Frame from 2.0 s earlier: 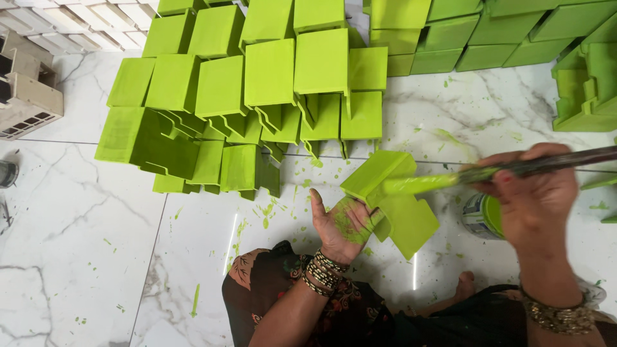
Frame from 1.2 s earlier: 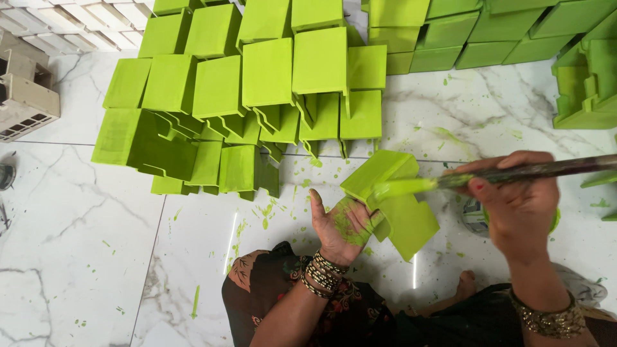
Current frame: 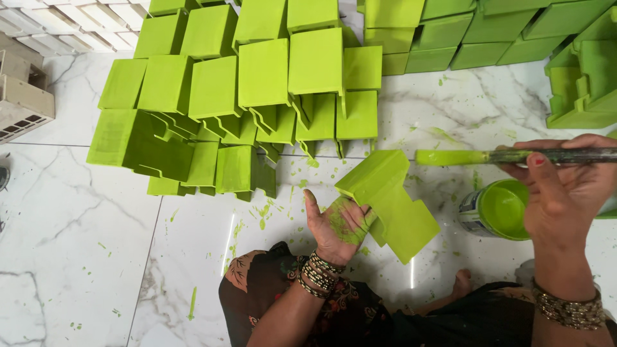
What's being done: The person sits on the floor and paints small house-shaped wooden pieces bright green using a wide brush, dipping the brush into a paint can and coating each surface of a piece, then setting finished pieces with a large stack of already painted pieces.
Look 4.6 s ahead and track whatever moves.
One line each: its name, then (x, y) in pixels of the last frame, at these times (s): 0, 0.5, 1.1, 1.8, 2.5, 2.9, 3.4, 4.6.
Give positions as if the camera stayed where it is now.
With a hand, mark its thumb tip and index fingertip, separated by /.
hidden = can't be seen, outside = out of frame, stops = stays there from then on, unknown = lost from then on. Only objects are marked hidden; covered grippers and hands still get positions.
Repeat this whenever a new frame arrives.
long-handled paintbrush: (525, 156) (506, 165) (498, 175) (512, 172) (506, 179) (508, 186) (527, 169) (502, 192)
left hand: (303, 191)/(361, 180) (302, 190)/(361, 177) (302, 192)/(358, 180) (301, 190)/(359, 184) (303, 194)/(355, 200) (303, 193)/(360, 186) (301, 190)/(356, 185) (300, 193)/(355, 185)
right hand: (529, 155)/(554, 155) (488, 167)/(515, 158) (468, 181)/(490, 169) (522, 169)/(544, 166) (479, 189)/(508, 171) (493, 191)/(523, 182) (524, 172)/(559, 164) (469, 212)/(492, 190)

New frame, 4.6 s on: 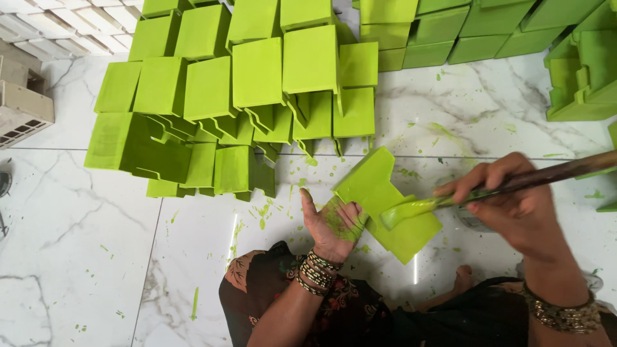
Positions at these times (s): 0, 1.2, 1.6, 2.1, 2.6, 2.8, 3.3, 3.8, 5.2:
green house-shaped piece: (386, 203) (384, 204) (381, 202) (382, 202) (381, 202) (377, 199) (376, 196) (371, 201) (366, 197)
long-handled paintbrush: (501, 187) (531, 176) (499, 193) (533, 177) (505, 193) (523, 181) (527, 170) (481, 180) (520, 175)
left hand: (299, 192)/(354, 183) (298, 190)/(352, 181) (297, 190)/(348, 182) (298, 191)/(349, 180) (298, 191)/(350, 179) (297, 191)/(349, 177) (299, 192)/(346, 184) (295, 194)/(344, 183) (291, 188)/(342, 175)
right hand: (469, 208)/(491, 185) (525, 180)/(557, 166) (456, 225)/(474, 204) (529, 182)/(558, 167) (464, 222)/(478, 202) (496, 198)/(511, 177) (541, 161)/(564, 155) (446, 203)/(458, 187) (504, 177)/(521, 168)

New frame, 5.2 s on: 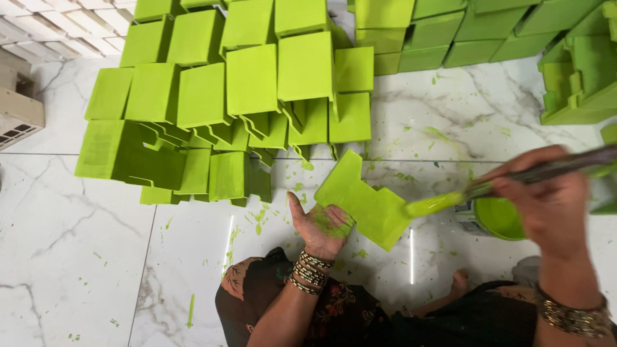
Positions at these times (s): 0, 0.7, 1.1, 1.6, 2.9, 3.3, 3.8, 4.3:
green house-shaped piece: (362, 201) (362, 202) (358, 202) (358, 203) (355, 203) (363, 205) (371, 208) (371, 210)
long-handled paintbrush: (516, 180) (514, 179) (509, 182) (519, 187) (518, 186) (515, 166) (574, 165) (546, 168)
left hand: (288, 193)/(338, 179) (288, 196)/(334, 183) (286, 197)/(332, 182) (284, 192)/(332, 179) (287, 193)/(336, 179) (299, 190)/(340, 184) (303, 187)/(344, 193) (304, 186)/(348, 198)
right hand: (500, 183)/(517, 173) (476, 193)/(490, 181) (461, 200)/(476, 185) (495, 190)/(516, 182) (485, 195)/(505, 183) (496, 166)/(512, 158) (566, 157)/(588, 156) (527, 179)/(531, 174)

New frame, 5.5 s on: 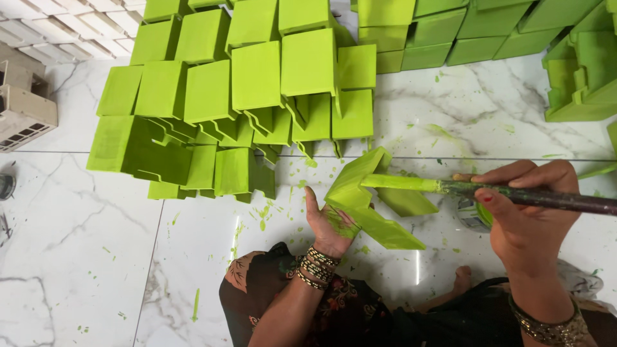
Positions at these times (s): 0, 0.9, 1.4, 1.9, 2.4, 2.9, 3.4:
long-handled paintbrush: (492, 193) (493, 204) (495, 201) (509, 192) (509, 195) (511, 196) (569, 172)
right hand: (481, 190)/(517, 189) (472, 203)/(514, 192) (479, 200)/(516, 191) (502, 191)/(544, 186) (499, 190)/(537, 191) (493, 192)/(539, 184) (563, 167)/(587, 173)

